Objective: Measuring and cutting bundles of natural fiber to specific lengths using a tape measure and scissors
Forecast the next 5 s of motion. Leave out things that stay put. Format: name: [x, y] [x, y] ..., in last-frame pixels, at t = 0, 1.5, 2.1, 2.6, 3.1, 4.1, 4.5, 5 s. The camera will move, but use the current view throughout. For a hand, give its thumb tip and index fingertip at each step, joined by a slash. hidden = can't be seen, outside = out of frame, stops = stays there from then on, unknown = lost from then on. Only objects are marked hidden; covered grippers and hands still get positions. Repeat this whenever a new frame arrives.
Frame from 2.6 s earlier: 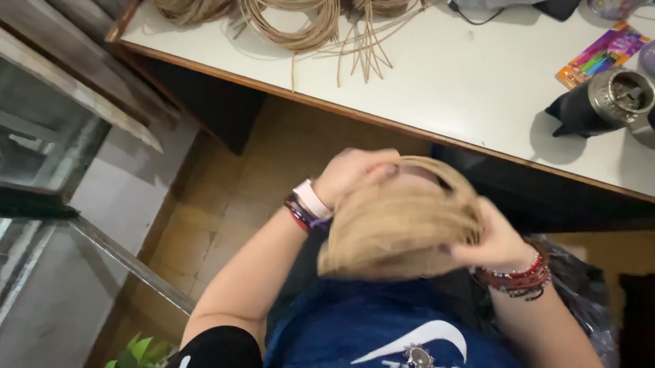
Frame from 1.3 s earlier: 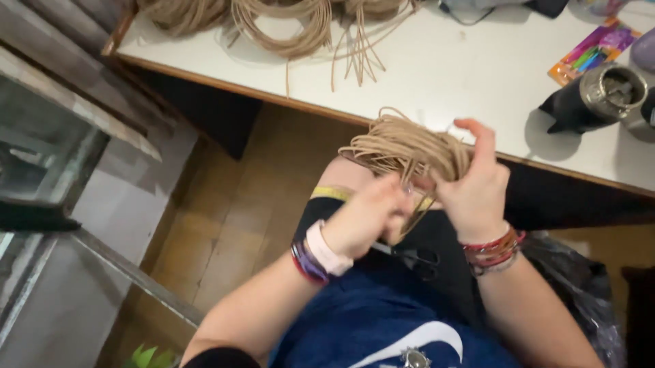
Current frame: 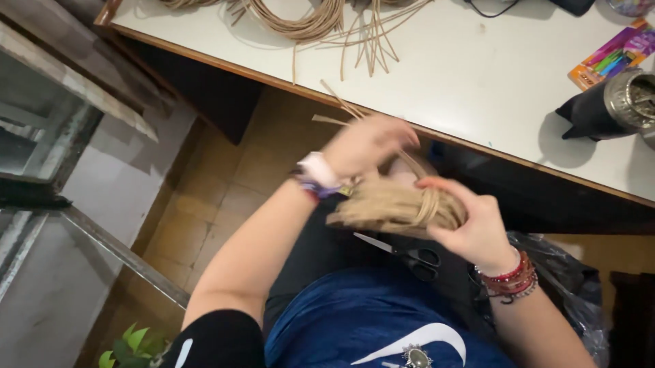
coiled bundle of tan fiber cord: [401, 208] [391, 209] [384, 216] [389, 203] [392, 208] [397, 182] [389, 202] [378, 210]
left hand: [405, 142]/[416, 135] [413, 174]/[409, 172] [422, 160]/[419, 156] [408, 225]/[400, 224] [422, 195]/[417, 211] [381, 206]/[408, 196] [389, 200]/[401, 198] [373, 178]/[387, 194]
right hand: [425, 231]/[414, 183] [411, 229]/[417, 155] [399, 231]/[396, 190] [404, 225]/[405, 185] [421, 215]/[428, 167] [418, 190]/[433, 148] [410, 195]/[418, 159] [401, 201]/[410, 174]

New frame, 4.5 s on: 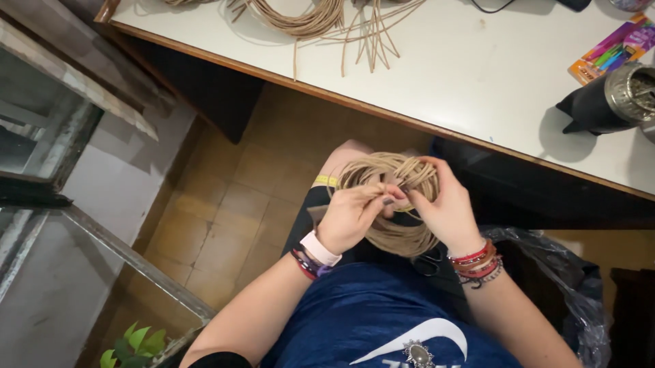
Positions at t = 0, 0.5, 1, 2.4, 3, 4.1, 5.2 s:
coiled bundle of tan fiber cord: [391, 199] [379, 207] [383, 209] [391, 203] [384, 201] [391, 199] [415, 170]
left hand: [391, 197]/[402, 195] [374, 176]/[389, 191] [377, 195]/[390, 200] [411, 203]/[406, 203] [397, 224]/[397, 226] [387, 232]/[411, 201] [399, 206]/[401, 204]
right hand: [411, 192]/[419, 157] [402, 199]/[411, 172] [405, 198]/[416, 172] [415, 189]/[455, 135] [413, 180]/[450, 139] [414, 199]/[416, 166] [436, 168]/[455, 127]

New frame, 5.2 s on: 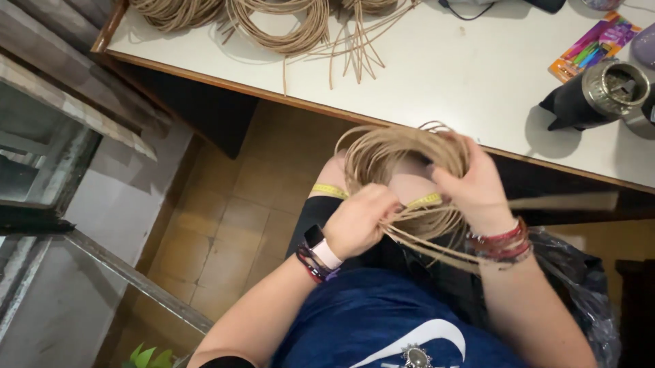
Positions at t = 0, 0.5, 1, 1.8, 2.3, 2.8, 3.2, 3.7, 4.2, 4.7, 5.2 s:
coiled bundle of tan fiber cord: [407, 176] [399, 195] [396, 219] [406, 218] [399, 212] [411, 187] [408, 186] [410, 206] [401, 222] [395, 199] [404, 190]
left hand: [394, 212]/[396, 210] [360, 271]/[397, 231] [406, 213]/[398, 190] [345, 170]/[360, 171] [382, 184]/[393, 182] [350, 184]/[364, 171] [425, 191]/[415, 207] [376, 172]/[364, 176] [410, 172]/[405, 177] [414, 222]/[415, 199] [418, 226]/[406, 224]
right hand: [427, 173]/[444, 133] [422, 199]/[426, 170] [406, 217]/[410, 186] [428, 222]/[428, 207] [427, 206]/[432, 156] [438, 181]/[438, 155] [440, 188]/[443, 151] [449, 214]/[431, 171] [431, 222]/[425, 180] [429, 195]/[430, 179] [430, 194]/[438, 153]

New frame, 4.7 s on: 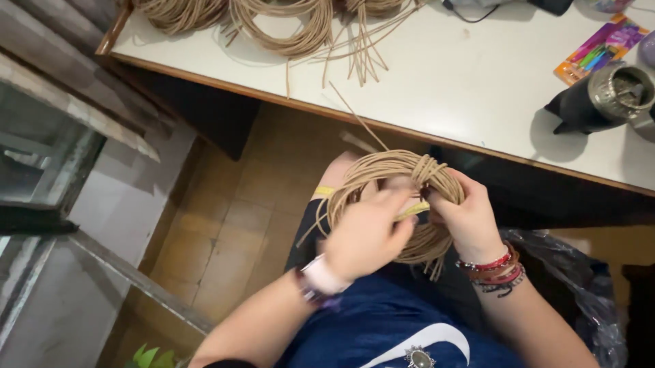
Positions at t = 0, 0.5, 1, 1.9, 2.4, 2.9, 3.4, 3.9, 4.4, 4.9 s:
coiled bundle of tan fiber cord: [395, 199] [404, 190] [377, 227] [389, 209] [398, 197] [400, 191] [396, 196] [396, 198] [401, 196] [401, 197]
left hand: [414, 223]/[415, 199] [418, 226]/[406, 224] [408, 173]/[393, 175] [410, 220]/[400, 224] [375, 242]/[420, 217] [387, 188]/[395, 203] [405, 192]/[393, 234] [407, 200]/[407, 222] [410, 209]/[400, 230] [412, 207]/[395, 231]
right hand: [429, 196]/[430, 179] [430, 195]/[438, 153] [402, 232]/[392, 198] [425, 203]/[421, 169] [430, 193]/[433, 164] [411, 202]/[421, 169] [414, 205]/[413, 161] [436, 129]/[465, 85] [441, 134]/[443, 119] [459, 148]/[459, 112]

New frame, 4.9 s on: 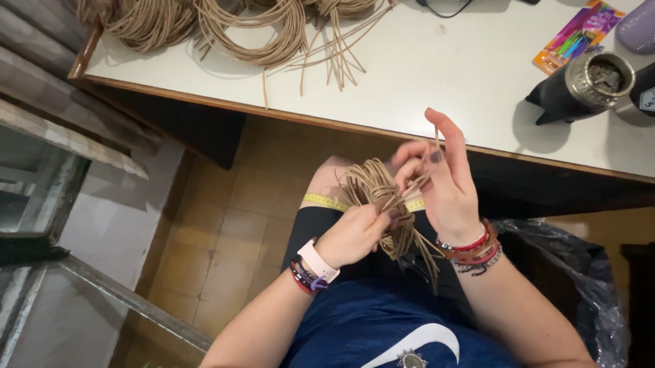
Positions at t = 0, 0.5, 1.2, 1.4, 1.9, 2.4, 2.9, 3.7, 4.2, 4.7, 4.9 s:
coiled bundle of tan fiber cord: [383, 202] [383, 202] [377, 202] [377, 202] [378, 198] [380, 195] [378, 200] [374, 200] [368, 207] [365, 204] [362, 208]
left hand: [396, 212]/[381, 236] [393, 207]/[378, 240] [392, 202]/[391, 231] [392, 201]/[393, 227] [397, 201]/[391, 243] [399, 204]/[410, 228] [403, 217]/[401, 250] [408, 224]/[398, 254] [381, 221]/[378, 206] [352, 208]/[348, 197] [345, 214]/[340, 204]
right hand: [435, 150]/[433, 113] [416, 163]/[422, 146] [419, 176]/[406, 169] [412, 187]/[407, 175] [414, 182]/[410, 161] [419, 177]/[422, 148] [415, 187]/[411, 165] [405, 206]/[394, 194] [398, 197]/[393, 194] [367, 203]/[365, 182] [363, 205]/[365, 197]

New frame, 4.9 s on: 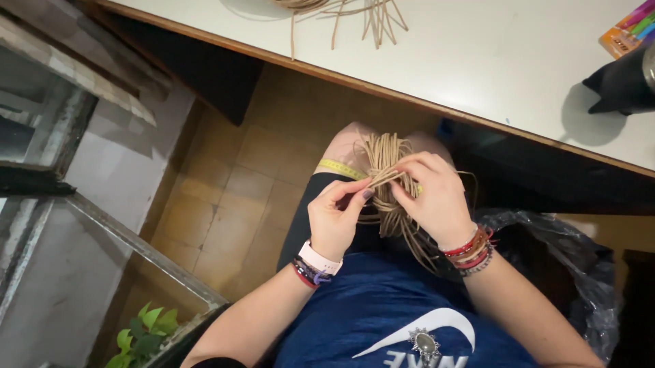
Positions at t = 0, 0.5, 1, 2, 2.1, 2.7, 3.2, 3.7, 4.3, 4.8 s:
left hand: [371, 189]/[367, 177] [364, 196]/[370, 191] [367, 198]/[364, 198] [379, 198]/[371, 203] [383, 197]/[376, 201] [392, 196]/[394, 196] [384, 191]/[387, 178] [388, 199]/[397, 187] [389, 183]/[379, 187] [381, 186]/[384, 182]
right hand: [390, 182]/[393, 173] [399, 179]/[399, 175] [395, 175]/[398, 175] [399, 185]/[406, 180] [403, 185]/[410, 179] [413, 180]/[419, 174] [406, 179]/[416, 174] [407, 187]/[413, 179] [408, 193]/[409, 182] [405, 193]/[407, 183]

